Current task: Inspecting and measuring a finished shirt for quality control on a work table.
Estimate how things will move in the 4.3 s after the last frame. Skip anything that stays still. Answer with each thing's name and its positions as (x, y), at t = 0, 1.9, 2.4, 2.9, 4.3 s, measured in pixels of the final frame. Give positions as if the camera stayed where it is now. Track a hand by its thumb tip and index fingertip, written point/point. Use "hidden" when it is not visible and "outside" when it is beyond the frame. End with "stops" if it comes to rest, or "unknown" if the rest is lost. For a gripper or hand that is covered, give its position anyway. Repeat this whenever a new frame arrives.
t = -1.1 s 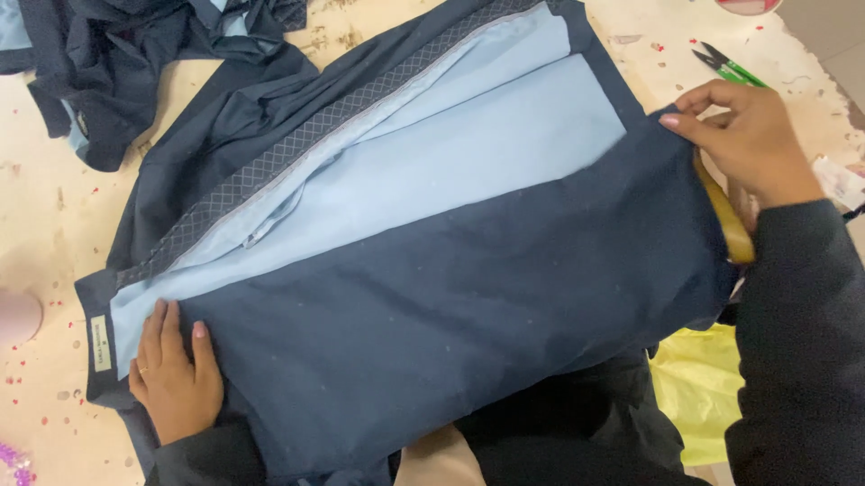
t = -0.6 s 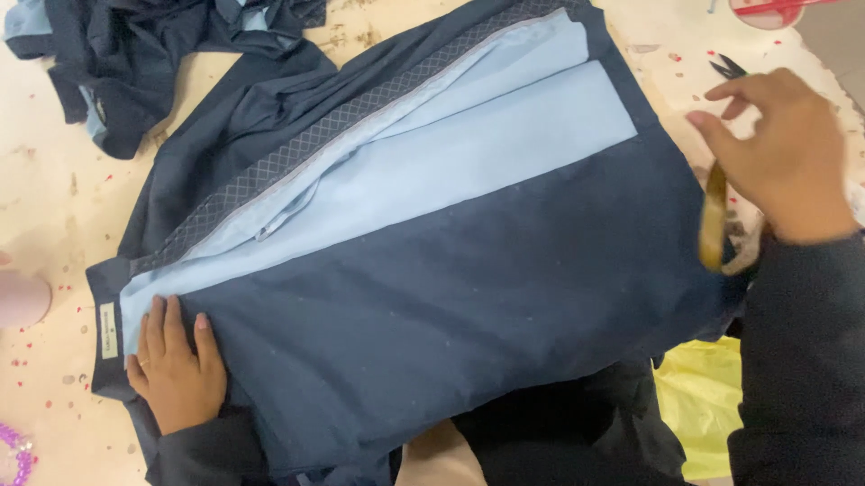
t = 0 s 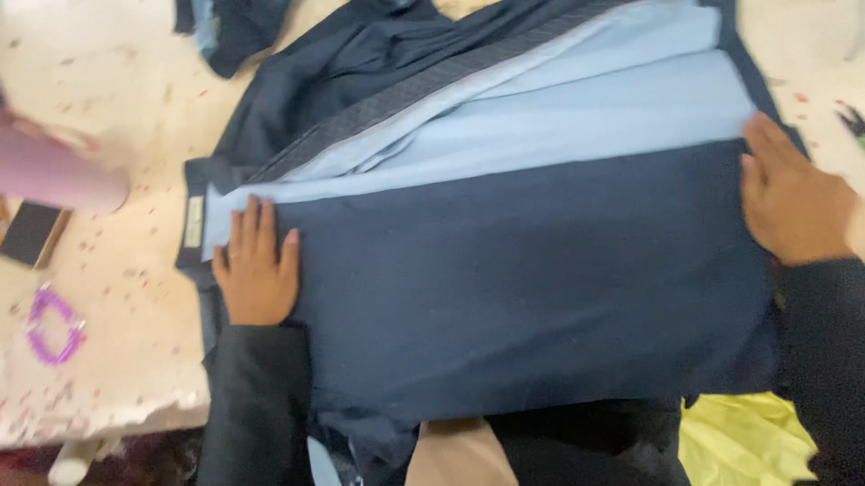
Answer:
multicolored measuring tape: hidden (506, 291) (491, 294) (506, 257) (498, 258)
left hand: (295, 239)/(268, 204) (213, 297)/(198, 291) (217, 287)/(196, 296) (201, 295)/(188, 307) (192, 296)/(183, 304)

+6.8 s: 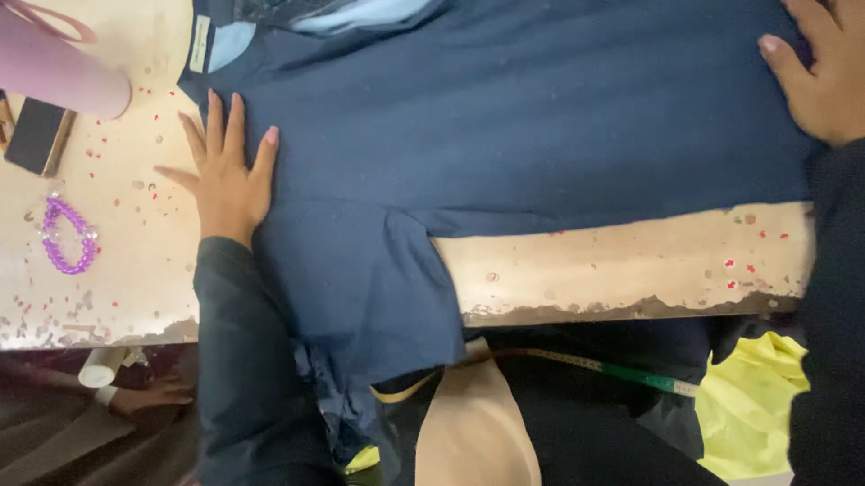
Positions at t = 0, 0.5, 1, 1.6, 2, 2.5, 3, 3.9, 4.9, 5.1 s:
navy shirt with light blue lining: (500, 108) (500, 114) (529, 164) (523, 154) (526, 167) (519, 161) (538, 180) (612, 162) (623, 71) outside
left hand: (271, 126)/(237, 92) (337, 212)/(306, 158) (307, 225)/(287, 186) (315, 216)/(305, 176) (273, 171)/(225, 134) (242, 161)/(262, 131) (302, 211)/(319, 150) (457, 288)/(472, 250) outside outside
right hand: (772, 43)/outside (798, 148)/(822, 86) unknown

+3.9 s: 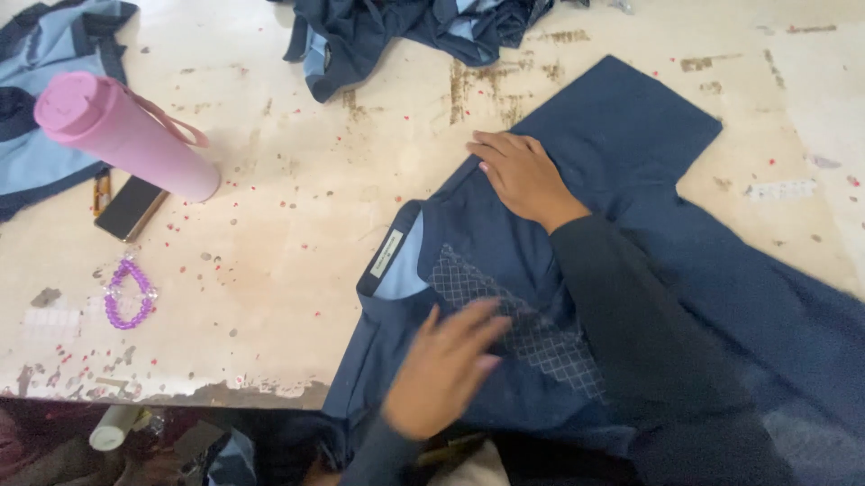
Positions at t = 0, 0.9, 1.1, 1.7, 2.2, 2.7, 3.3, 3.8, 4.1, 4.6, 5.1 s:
navy shirt with light blue lining: (608, 270) (612, 206) (532, 57) (506, 233) (493, 219) (512, 247) (501, 213) (505, 213) (490, 237) (513, 257) (494, 251)
left hand: (483, 361)/(496, 329) (240, 33)/outside (154, 42)/(173, 22) (411, 342)/(420, 324) (503, 343)/(500, 288) (288, 245)/(292, 229) (298, 226)/(295, 210) (271, 224)/(270, 221) (256, 220)/(247, 228) (366, 312)/(355, 276) (248, 338)/(231, 353)

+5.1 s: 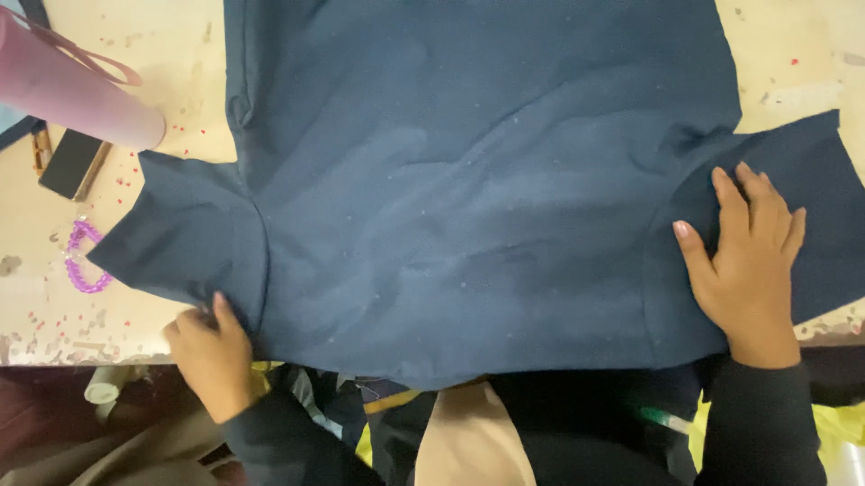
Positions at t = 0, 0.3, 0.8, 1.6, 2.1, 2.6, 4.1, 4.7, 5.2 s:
navy shirt with light blue lining: (480, 189) (520, 174) (621, 187) (572, 194) (593, 191) (602, 143) (610, 151) (584, 132) (570, 135)
left hand: (219, 299)/(205, 315) (373, 247)/(359, 215) (524, 323)/(523, 262) (447, 296)/(429, 281) (470, 309)/(451, 307) (487, 254)/(439, 184) (517, 207)/(497, 226) (492, 191)/(490, 213) (496, 199)/(476, 221)
right hand: (680, 228)/(718, 177) (728, 263)/(759, 180) (742, 216)/(809, 166) (662, 278)/(690, 212) (676, 231)/(690, 170) (533, 221)/(504, 181) (535, 135)/(556, 162) (497, 205)/(499, 172) (515, 207)/(496, 190)

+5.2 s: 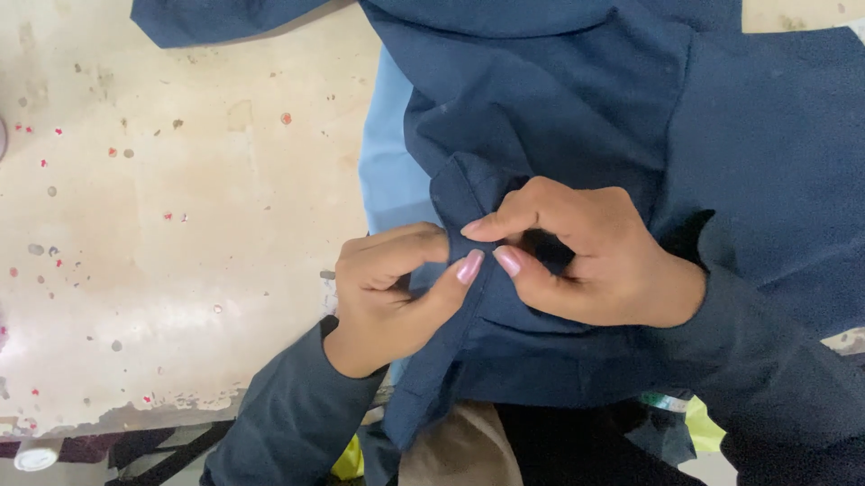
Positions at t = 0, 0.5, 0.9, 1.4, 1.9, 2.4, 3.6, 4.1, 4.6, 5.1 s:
navy shirt with light blue lining: (581, 149) (580, 149) (576, 150) (587, 135) (587, 135) (584, 137) (567, 177) (588, 184) (582, 190) (596, 189)
left hand: (476, 255)/(450, 283) (474, 253)/(451, 281) (474, 255)/(469, 266) (478, 256)/(466, 268) (474, 253)/(477, 255) (475, 250)/(449, 276) (484, 259)/(466, 276) (479, 281)/(497, 271) (470, 281)/(493, 263) (472, 252)/(494, 211)
right hand: (503, 252)/(475, 231) (493, 263)/(473, 230) (516, 239)/(477, 224) (502, 245)/(491, 157) (515, 228)/(502, 150) (495, 248)/(492, 150) (567, 149)/(552, 182) outside outside/(653, 33) (482, 221)/(480, 193)

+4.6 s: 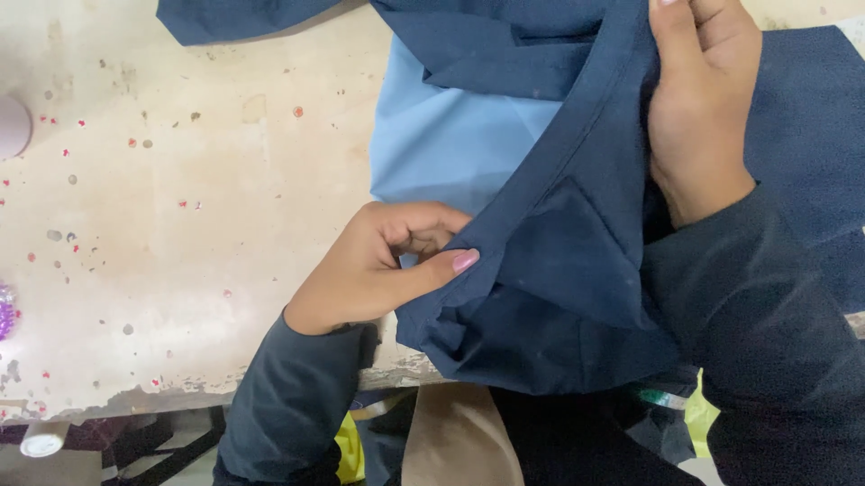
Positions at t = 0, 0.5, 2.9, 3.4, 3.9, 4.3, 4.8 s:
navy shirt with light blue lining: (581, 175) (594, 171) (596, 157) (592, 157) (571, 155) (575, 107) (562, 107)
left hand: (475, 257)/(497, 243) (478, 230)/(498, 193) (465, 209)/(439, 240) (465, 209)/(448, 239) (469, 203)/(447, 238) (458, 197)/(445, 232) (465, 220)/(458, 232)
right hand: outside/(647, 31) (487, 203)/(485, 180) unknown

